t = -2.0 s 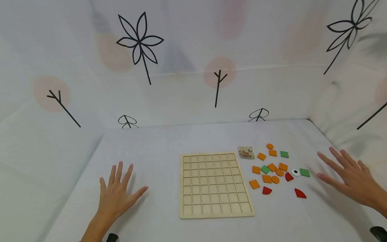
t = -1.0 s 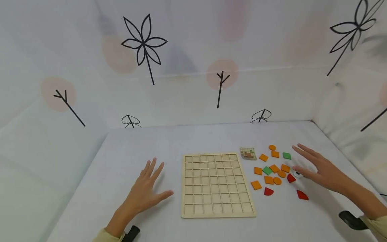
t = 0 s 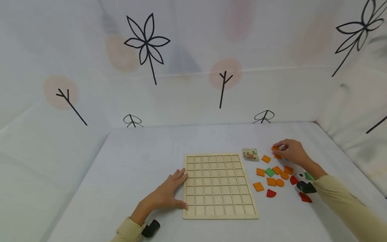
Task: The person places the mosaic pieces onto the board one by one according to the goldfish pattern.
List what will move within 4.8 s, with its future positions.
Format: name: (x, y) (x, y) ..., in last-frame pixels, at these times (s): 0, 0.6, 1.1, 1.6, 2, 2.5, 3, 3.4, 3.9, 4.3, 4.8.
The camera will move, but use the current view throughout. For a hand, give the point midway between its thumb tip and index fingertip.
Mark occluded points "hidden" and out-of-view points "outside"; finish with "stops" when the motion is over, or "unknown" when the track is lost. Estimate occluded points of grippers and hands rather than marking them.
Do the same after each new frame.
orange round mosaic piece: (275, 149) (272, 148) (252, 148) (230, 155) (214, 162) (198, 169) (190, 174) stops
right hand: (280, 150) (275, 148) (257, 149) (234, 156) (218, 163) (202, 171) (193, 176) (197, 175) (216, 171) (236, 173) (266, 177)

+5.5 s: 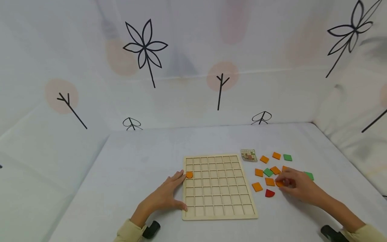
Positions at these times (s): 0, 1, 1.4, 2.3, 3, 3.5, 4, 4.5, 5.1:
orange round mosaic piece: (279, 184) (254, 182) (240, 185) (210, 190) (191, 192) stops
right hand: (283, 186) (259, 184) (242, 187) (213, 192) (194, 194) (195, 191) (210, 187) (234, 180) (265, 176)

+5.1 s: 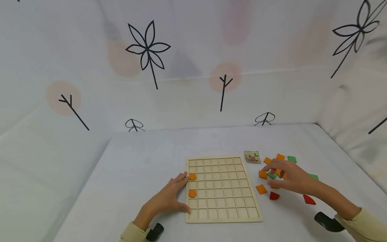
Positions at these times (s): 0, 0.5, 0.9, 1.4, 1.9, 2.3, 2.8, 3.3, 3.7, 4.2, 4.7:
orange round mosaic piece: (287, 178) (287, 178) (287, 178) (284, 177) (268, 177) (254, 178) (237, 185) (219, 192) (207, 200) (202, 203) (202, 203)
right hand: (270, 178) (285, 178) (291, 181) (288, 179) (274, 179) (258, 181) (240, 187) (223, 194) (210, 203) (205, 207) (218, 198)

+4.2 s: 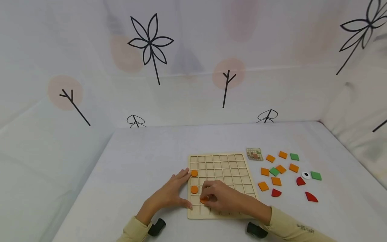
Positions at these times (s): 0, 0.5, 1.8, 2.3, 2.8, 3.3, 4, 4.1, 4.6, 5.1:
red quarter-circle mosaic piece: hidden hidden hidden hidden (300, 181) (291, 178) (247, 167) (242, 167) (222, 168) (211, 173)
right hand: (207, 203) (220, 195) (274, 169) (290, 177) (303, 186) (297, 180) (253, 170) (247, 169) (227, 171) (216, 175)

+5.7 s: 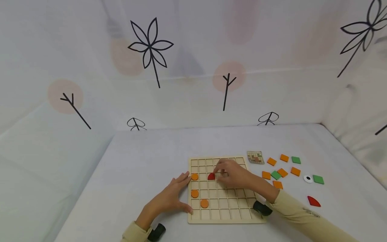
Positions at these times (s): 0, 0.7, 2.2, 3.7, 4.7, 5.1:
orange square mosaic piece: (278, 185) hidden (276, 186) (219, 186) (212, 184) (212, 184)
right hand: (221, 178) (254, 179) (279, 188) (223, 188) (225, 186) (246, 183)

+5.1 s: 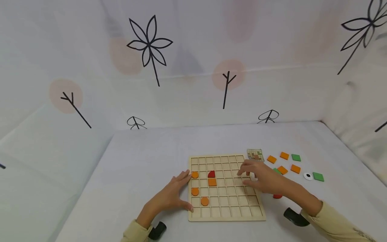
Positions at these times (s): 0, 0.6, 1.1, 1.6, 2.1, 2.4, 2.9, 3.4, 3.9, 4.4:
white round eye piece with black dot: (308, 176) (308, 176) (308, 176) (308, 176) (308, 175) (305, 175) (292, 175) (272, 179) (246, 185) (223, 191)
right hand: (246, 181) (277, 179) (296, 178) (313, 178) (311, 179) (310, 179) (297, 179) (277, 182) (252, 188) (231, 193)

